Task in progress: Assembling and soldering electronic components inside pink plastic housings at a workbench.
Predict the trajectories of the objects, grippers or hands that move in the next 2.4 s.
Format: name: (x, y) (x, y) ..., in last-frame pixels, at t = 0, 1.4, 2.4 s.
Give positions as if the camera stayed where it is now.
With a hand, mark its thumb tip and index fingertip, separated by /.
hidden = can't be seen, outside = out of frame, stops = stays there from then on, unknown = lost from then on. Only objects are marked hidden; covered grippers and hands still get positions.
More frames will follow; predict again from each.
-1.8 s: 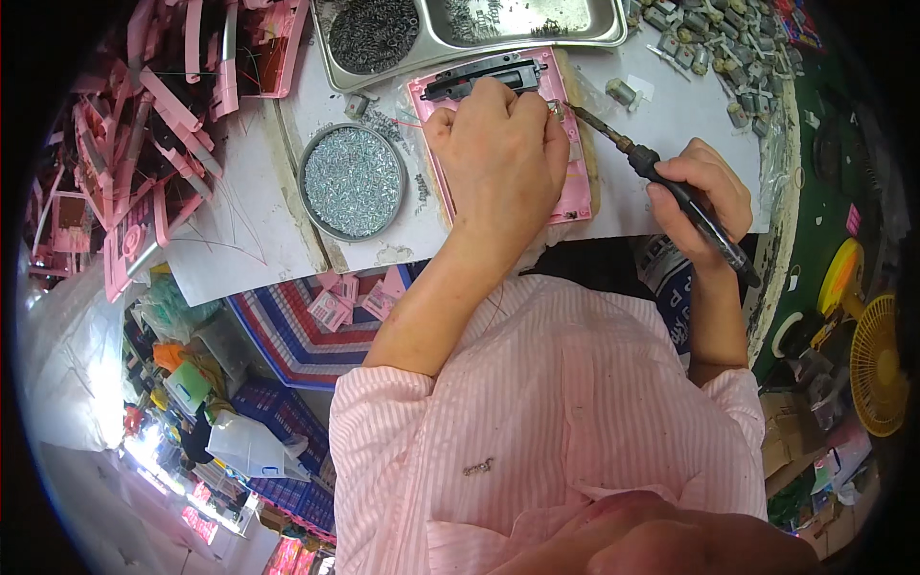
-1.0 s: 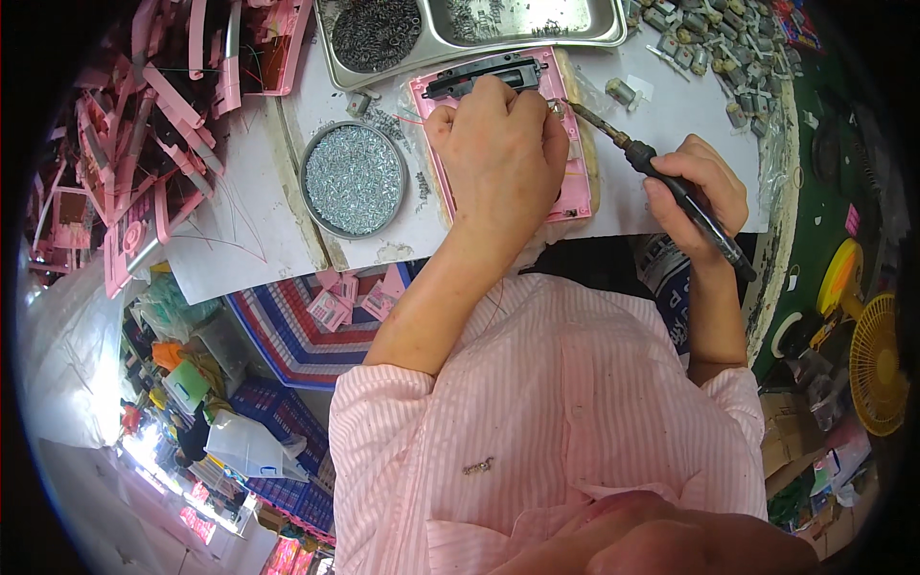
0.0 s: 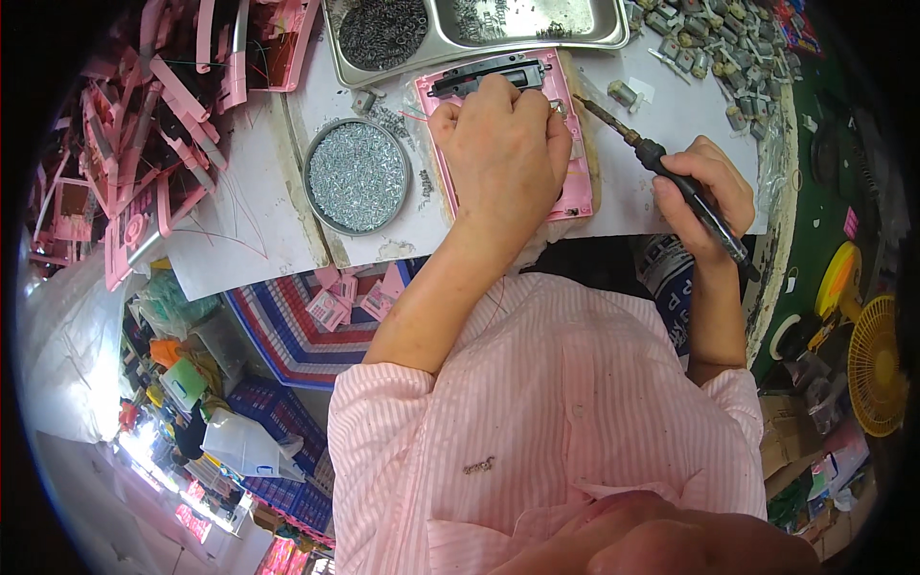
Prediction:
black soldering iron: (671, 174) (564, 80) (642, 166)
left hand: (556, 121)/(543, 113) (510, 121)/(509, 114) (504, 111)/(497, 109)
right hand: (654, 177)/(667, 158) (534, 114)/(523, 36) (614, 168)/(627, 133)

